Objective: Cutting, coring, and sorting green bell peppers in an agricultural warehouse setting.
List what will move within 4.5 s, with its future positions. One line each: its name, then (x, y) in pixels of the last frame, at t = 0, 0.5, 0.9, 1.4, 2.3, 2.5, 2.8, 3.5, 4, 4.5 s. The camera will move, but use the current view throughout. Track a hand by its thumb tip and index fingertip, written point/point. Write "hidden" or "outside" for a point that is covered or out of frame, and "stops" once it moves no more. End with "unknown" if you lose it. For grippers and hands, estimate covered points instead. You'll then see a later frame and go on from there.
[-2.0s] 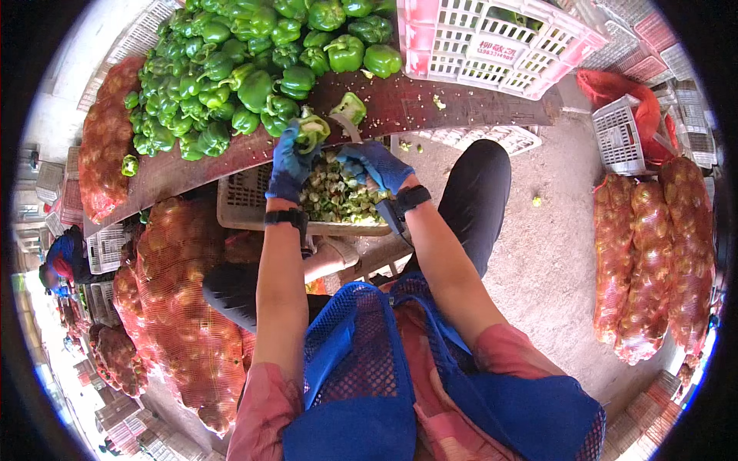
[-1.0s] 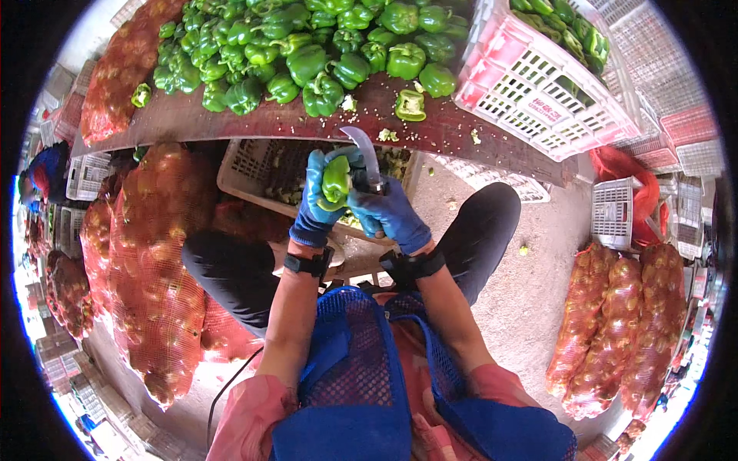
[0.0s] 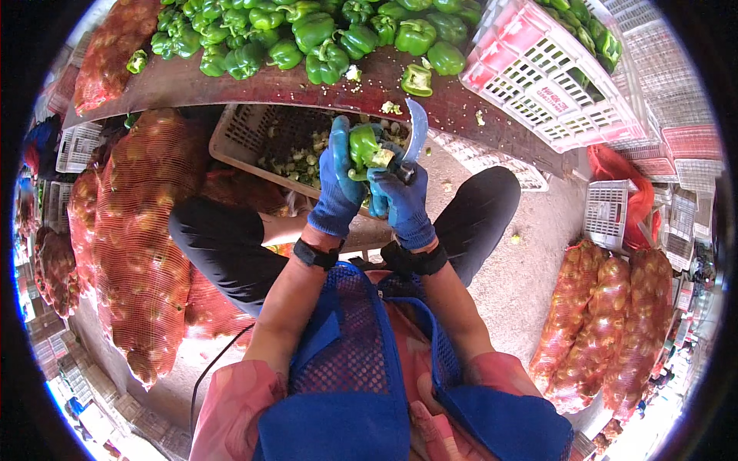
curved knife: (415, 141) (380, 139) hidden (409, 74) (387, 99) (398, 102) (446, 77) (428, 83) (383, 119) (393, 133)
green pepper half: (366, 150) (368, 147) (608, 3) hidden hidden hidden hidden hidden hidden hidden
green pepper half: (416, 80) (416, 80) (416, 80) (407, 80) (376, 121) hidden hidden hidden (352, 133) (364, 147)
left hand: (358, 144)/(357, 125) (365, 151)/(361, 125) (347, 140)/(373, 130) (354, 149)/(371, 140) (367, 112)/(370, 96) (348, 126)/(351, 116) (367, 149)/(367, 147) (383, 146)/(381, 142) (360, 148)/(359, 141) (345, 135)/(357, 132)
right hand: (372, 173)/(374, 152) (366, 164)/(385, 137) (583, 4)/(610, 10) (416, 85)/(418, 71) (382, 121)/(390, 122) (393, 121)/(395, 122) (433, 91)/(429, 94) (418, 97)/(410, 99) (372, 142)/(368, 141) (371, 166)/(370, 158)

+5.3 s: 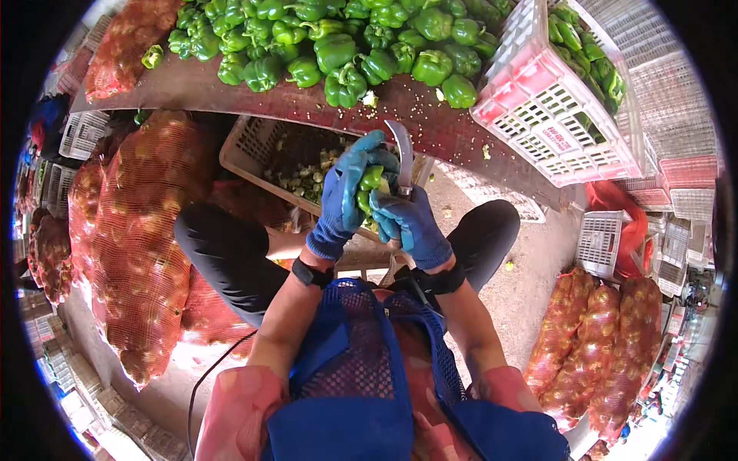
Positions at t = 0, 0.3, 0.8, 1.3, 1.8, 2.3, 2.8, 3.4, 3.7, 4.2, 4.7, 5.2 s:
curved knife: (405, 159) (418, 152) (504, 136) (450, 63) (417, 119) (414, 119) (416, 115) (414, 138) (407, 131) (394, 130) (388, 134) (380, 137)
green pepper half: (371, 188) (357, 178) (491, 97) hidden hidden hidden hidden hidden hidden hidden hidden hidden
dark green bell pepper: hidden hidden hidden hidden hidden hidden (290, 149) (393, 123) (386, 124) (380, 127) (385, 120) (378, 123)
left hand: (358, 159)/(380, 140) (336, 155)/(350, 135) (340, 165)/(360, 148) (308, 140)/(310, 138) (310, 151)/(306, 150) (311, 146)/(308, 145) (288, 138)/(292, 136) (391, 131)/(386, 116) (382, 128)/(381, 117) (375, 131)/(373, 117) (376, 117)/(374, 112) (370, 117)/(369, 113)
right hand: (379, 199)/(374, 200) (384, 181)/(396, 164) (471, 133)/(487, 121) (452, 90)/(450, 84) (408, 130)/(403, 130) (403, 129)/(400, 135) (404, 131)/(404, 127) (402, 153)/(399, 153) (399, 150)/(400, 155) (382, 152)/(392, 154) (374, 151)/(382, 150) (370, 155)/(373, 157)

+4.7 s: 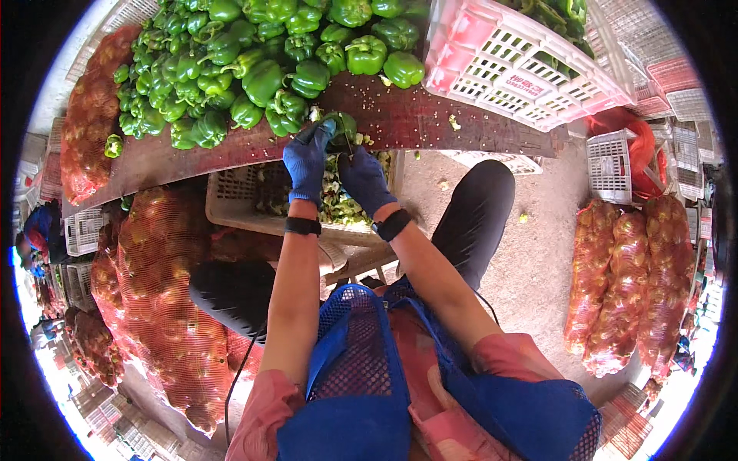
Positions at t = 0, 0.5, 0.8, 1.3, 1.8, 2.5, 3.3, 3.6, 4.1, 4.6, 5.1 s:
curved knife: (347, 138) (342, 143) (345, 145) (351, 131) (338, 123) (348, 175) (349, 192) (387, 138) (349, 105) (343, 120) (336, 160)
dark green bell pepper: (338, 128) (333, 133) (333, 127) (306, 125) (316, 144) (329, 190) (331, 188) (317, 190) (312, 201) (331, 153) (328, 185)
small green pepper half: hidden hidden hidden (330, 110) (330, 110) (330, 110) (330, 110) (330, 110) (339, 106) (342, 139) (341, 173)
left hand: (327, 129)/(324, 124) (321, 131)/(320, 126) (317, 127)/(320, 122) (288, 129)/(298, 122) (293, 143)/(308, 134) (312, 180)/(331, 152) (296, 176)/(296, 150) (311, 178)/(317, 155) (295, 182)/(309, 170) (329, 148)/(328, 136) (342, 184)/(339, 159)
right hand: (339, 161)/(348, 155) (338, 165)/(343, 164) (345, 170)/(350, 171) (346, 155)/(346, 166) (329, 154)/(326, 143) (337, 214)/(337, 202) (336, 209)/(343, 181) (369, 169)/(373, 147) (358, 112)/(342, 101) (347, 146)/(359, 146) (339, 183)/(345, 166)

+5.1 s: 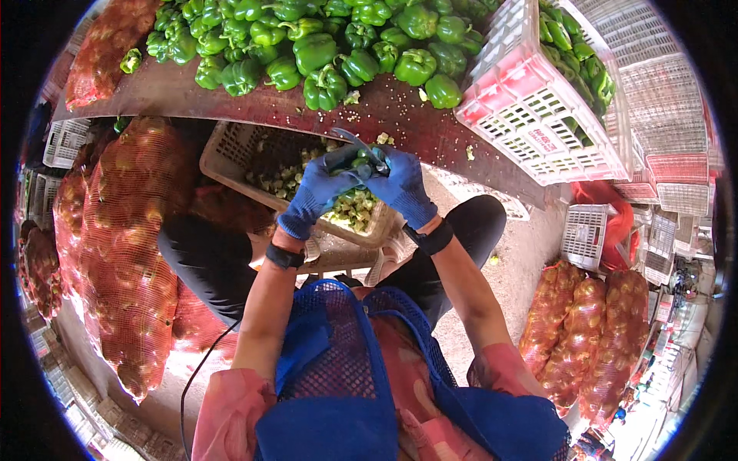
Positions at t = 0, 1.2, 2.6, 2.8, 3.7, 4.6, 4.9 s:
curved knife: (362, 150) (414, 144) (407, 139) (396, 122) (394, 126) (388, 134) (389, 135)
dark green bell pepper: (346, 171) (329, 211) hidden hidden hidden hidden hidden
small green pepper half: (364, 163) (354, 177) hidden hidden hidden hidden hidden
large green bell pepper: (325, 89) (325, 89) (355, 122) (372, 128) (377, 119) (379, 125) (384, 126)
left hand: (361, 174)/(363, 150) (326, 181)/(345, 170) (339, 116)/(338, 110) (351, 133)/(346, 136) (375, 132)/(357, 119) (375, 135)/(362, 124) (380, 133)/(365, 124)
right hand: (357, 172)/(367, 158) (381, 171)/(370, 161) (395, 168)/(405, 153) (382, 142)/(395, 130) (382, 153)/(392, 151) (376, 158)/(384, 155) (374, 157)/(383, 153)

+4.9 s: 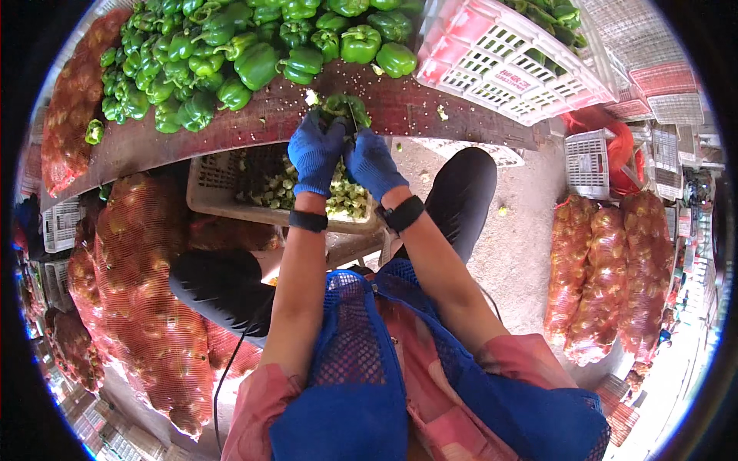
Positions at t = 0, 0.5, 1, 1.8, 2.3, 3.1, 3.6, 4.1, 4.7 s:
curved knife: (353, 120) (345, 134) (350, 129) (353, 122) (352, 117) (369, 124) (374, 116) (373, 111) (347, 143)
large green bell pepper: (343, 114) (339, 114) (335, 112) (347, 111) (345, 112) (336, 112) (340, 112) (315, 124) (330, 166)
left hand: (343, 121)/(327, 116) (335, 118)/(318, 116) (321, 119)/(321, 118) (337, 118)/(331, 122) (341, 123)/(330, 130) (327, 125)/(326, 123) (328, 100)/(326, 99) (305, 128)/(311, 122) (305, 156)/(323, 150)
right hand: (345, 146)/(353, 139) (344, 162)/(349, 158) (347, 153)/(346, 161) (359, 148)/(364, 138) (354, 143)/(363, 136) (369, 145)/(361, 154) (375, 135)/(367, 145) (375, 127)/(370, 137) (346, 178)/(344, 171)

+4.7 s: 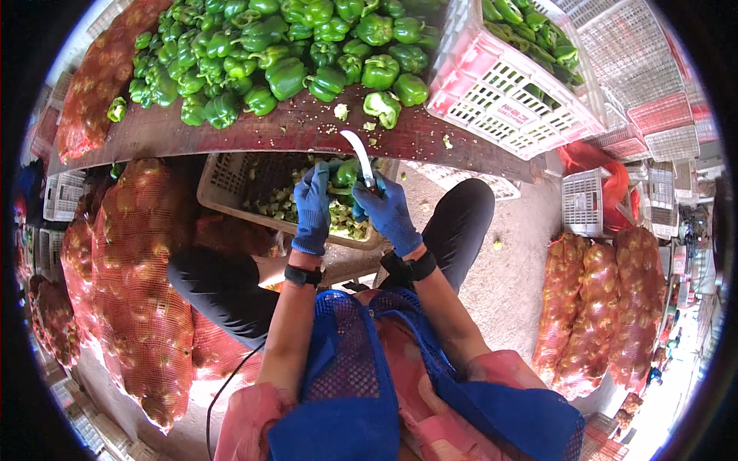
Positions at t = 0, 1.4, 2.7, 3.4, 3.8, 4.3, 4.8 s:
curved knife: (362, 159) (366, 172) (430, 170) (539, 81) (399, 89) (422, 106) (344, 166)
large green bell pepper: (345, 176) (353, 190) (340, 200) (516, 44) hidden hidden hidden
green pepper half: (382, 108) (382, 108) (382, 108) (382, 108) (383, 108) (401, 121) (323, 187)
left hand: (322, 165)/(339, 163) (377, 207)/(360, 163) (309, 187)/(338, 171) (313, 184)/(352, 166) (324, 190)/(350, 177) (377, 139)/(376, 120) (298, 167)/(322, 158)
right hand: (357, 191)/(356, 185) (350, 215)/(359, 189) (398, 200)/(393, 175) (500, 77)/(531, 52) (394, 102)/(402, 79) (415, 127)/(418, 121) (336, 174)/(329, 145)

